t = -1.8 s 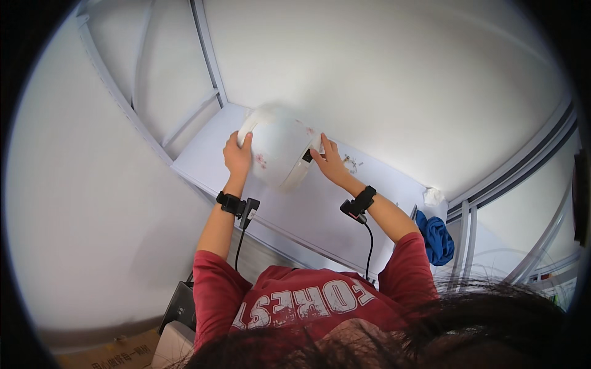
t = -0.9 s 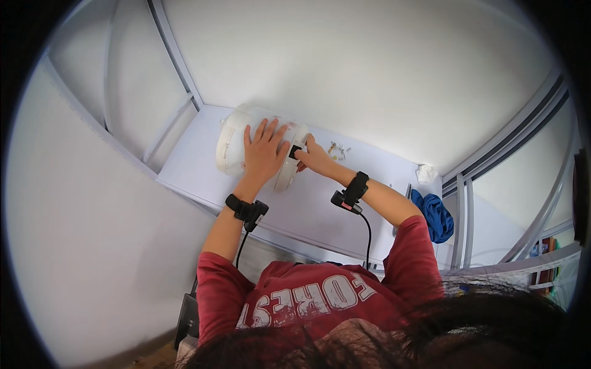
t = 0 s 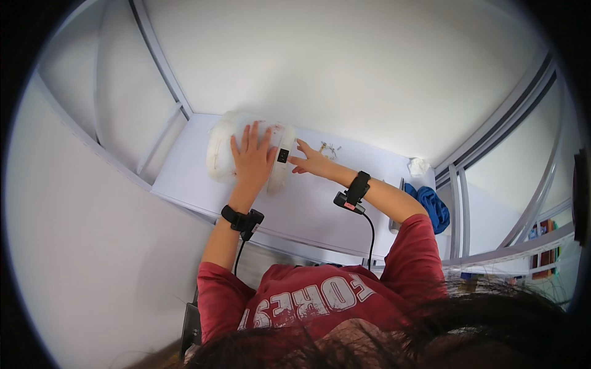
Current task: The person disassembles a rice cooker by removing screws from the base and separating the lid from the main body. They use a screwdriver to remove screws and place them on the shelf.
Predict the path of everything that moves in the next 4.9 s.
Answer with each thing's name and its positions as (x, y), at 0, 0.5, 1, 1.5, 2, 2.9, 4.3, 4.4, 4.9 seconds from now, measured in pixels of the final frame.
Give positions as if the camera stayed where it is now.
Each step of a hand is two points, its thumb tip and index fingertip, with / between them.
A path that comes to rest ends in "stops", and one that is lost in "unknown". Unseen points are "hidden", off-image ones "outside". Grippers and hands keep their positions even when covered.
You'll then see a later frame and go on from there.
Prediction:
white floral rice cooker: (249, 150) (243, 151) (258, 150) (257, 145) (259, 135) (210, 119) stops
gray-handled screwdriver: (402, 185) (402, 185) (402, 185) (402, 185) (402, 185) (402, 185) (383, 197) (376, 187) (317, 149)
left hand: (272, 147)/(266, 129) (243, 160)/(221, 140) (255, 173)/(234, 146) (262, 169)/(258, 149) (268, 182)/(264, 158) (330, 178)/(332, 170) (366, 196)/(383, 174) (364, 183)/(379, 160) (301, 146)/(304, 124)
right hand: (289, 158)/(297, 141) (292, 174)/(302, 152) (292, 143)/(297, 133) (290, 158)/(296, 143) (290, 165)/(296, 148) (361, 190)/(362, 176) (373, 211)/(380, 190) (366, 204)/(368, 181) (290, 161)/(291, 132)

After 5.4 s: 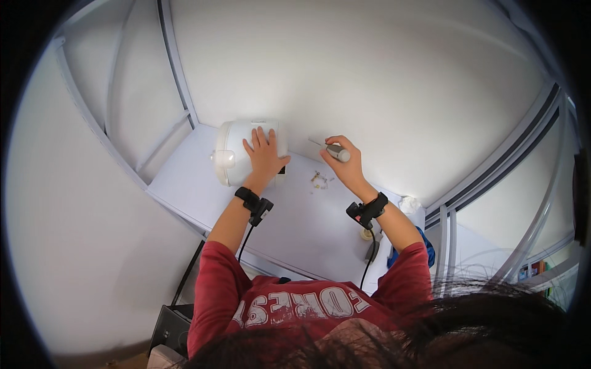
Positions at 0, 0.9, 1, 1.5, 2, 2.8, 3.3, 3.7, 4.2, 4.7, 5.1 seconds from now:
white floral rice cooker: (249, 152) (269, 168) stops
gray-handled screwdriver: (334, 151) (315, 132) (313, 130) (304, 125) (288, 122) (318, 133) (301, 128) (291, 129) (299, 118) (273, 145) (298, 115)
left hand: (287, 159)/(270, 132) (283, 153)/(285, 144) (284, 152)/(286, 142) (289, 150)/(287, 143) (290, 149)/(288, 146) (287, 145)/(280, 140) stops
right hand: (321, 152)/(328, 144) (312, 137)/(315, 136) (310, 137)/(313, 135) (296, 129)/(301, 130) (283, 133)/(289, 132) (307, 133)/(309, 124) (288, 130)/(293, 130) (280, 131)/(282, 131) (281, 127)/(283, 126) (266, 143)/(272, 142) (283, 115)/(288, 118)

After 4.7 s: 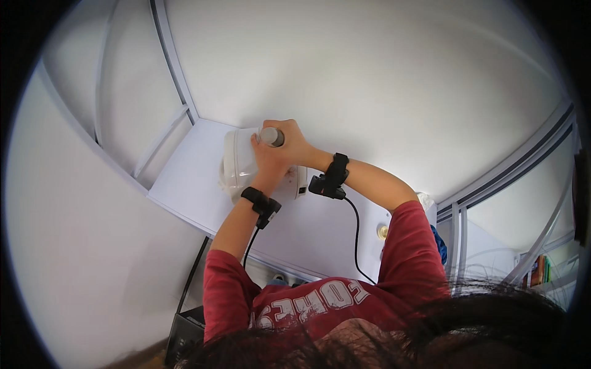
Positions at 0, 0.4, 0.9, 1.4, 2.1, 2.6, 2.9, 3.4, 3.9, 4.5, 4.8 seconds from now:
white floral rice cooker: (264, 163) (266, 163) (284, 156) (280, 158) (277, 161) (275, 163) (274, 163) (268, 162) (272, 167) (266, 162) (265, 164)
gray-handled screwdriver: (274, 138) (301, 103) (352, 102) (334, 107) (336, 119) (325, 129) (325, 104) (323, 103) (316, 98) (316, 100) (278, 91)
left hand: (289, 144)/(284, 136) (291, 141)/(283, 134) (293, 153)/(297, 142) (291, 146)/(297, 137) (294, 147)/(299, 139) (295, 148)/(295, 139) (292, 147)/(293, 136) (292, 145)/(290, 135) (297, 176)/(298, 145) (303, 170)/(289, 131) (305, 172)/(290, 133)
right hand: (265, 136)/(271, 135) (283, 104)/(289, 107) (342, 91)/(345, 94) (321, 100)/(324, 107) (320, 114)/(331, 117) (304, 125)/(311, 128) (310, 98)/(316, 103) (302, 101)/(312, 107) (299, 93)/(308, 96) (295, 93)/(303, 102) (262, 96)/(273, 97)

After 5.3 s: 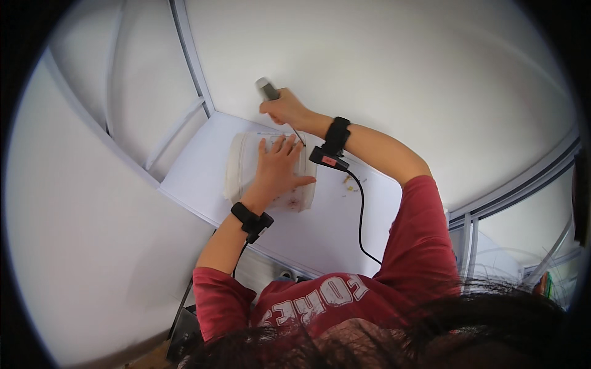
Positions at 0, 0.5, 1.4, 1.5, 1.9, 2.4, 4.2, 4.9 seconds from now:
white floral rice cooker: (271, 171) (268, 172) (266, 151) (262, 146) (259, 143) (258, 143) (265, 162) (267, 165)
gray-handled screwdriver: (276, 101) (339, 105) (333, 137) (339, 143) (335, 151) (333, 150) (342, 140) (335, 135)
left hand: (311, 180)/(298, 141) (308, 176)/(294, 137) (296, 170)/(288, 131) (287, 174)/(286, 130) (265, 161)/(259, 120) (261, 152)/(249, 118) (294, 185)/(286, 136) unknown
right hand: (261, 109)/(272, 111) (320, 102)/(332, 111) (318, 134)/(323, 130) (325, 139)/(329, 134) (323, 149)/(327, 144) (323, 145)/(324, 145) (327, 133)/(332, 136) (321, 132)/(329, 135)

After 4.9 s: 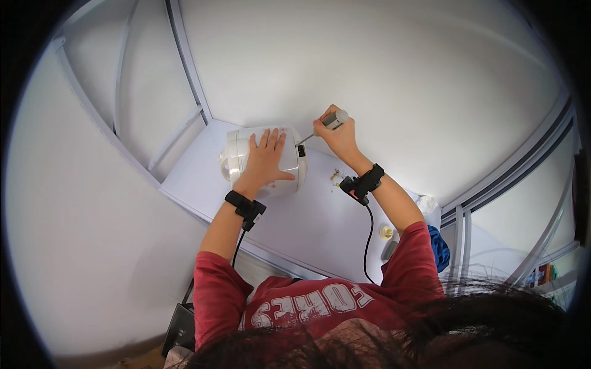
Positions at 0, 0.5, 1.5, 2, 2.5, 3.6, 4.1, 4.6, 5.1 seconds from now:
white floral rice cooker: (264, 160) (265, 162) (273, 159) (276, 157) (274, 154) (283, 163) (286, 167) stops
gray-handled screwdriver: (327, 125) (320, 125) (316, 127) (325, 117) (313, 120) (321, 147) (332, 142) (363, 146) (358, 157)
right hand: (314, 122)/(322, 125) (307, 123)/(312, 126) (297, 131)/(305, 134) (306, 115)/(315, 119) (295, 128)/(302, 130) (312, 157)/(322, 153) (320, 148)/(325, 146) (350, 140)/(355, 146) (346, 148)/(350, 154)

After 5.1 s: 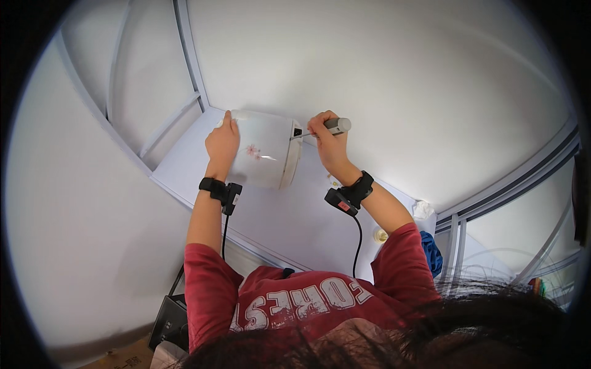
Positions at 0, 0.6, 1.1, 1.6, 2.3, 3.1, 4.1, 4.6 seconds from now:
white floral rice cooker: (262, 149) (261, 151) (266, 151) (253, 141) (251, 148) stops
gray-handled screwdriver: (326, 128) (330, 144) (311, 163) (308, 127) (302, 139) (304, 141) (305, 126) (307, 126)
left hand: (233, 122)/(227, 113) (231, 122)/(226, 114) (237, 120)/(229, 116) (273, 130)/(270, 113) (276, 134)/(276, 120) unknown
right hand: (312, 119)/(317, 126) (315, 136)/(322, 143) (293, 164)/(302, 168) (298, 132)/(297, 121) (298, 147)/(293, 131) (300, 146)/(295, 132) (286, 132)/(298, 131) (291, 125)/(299, 127)

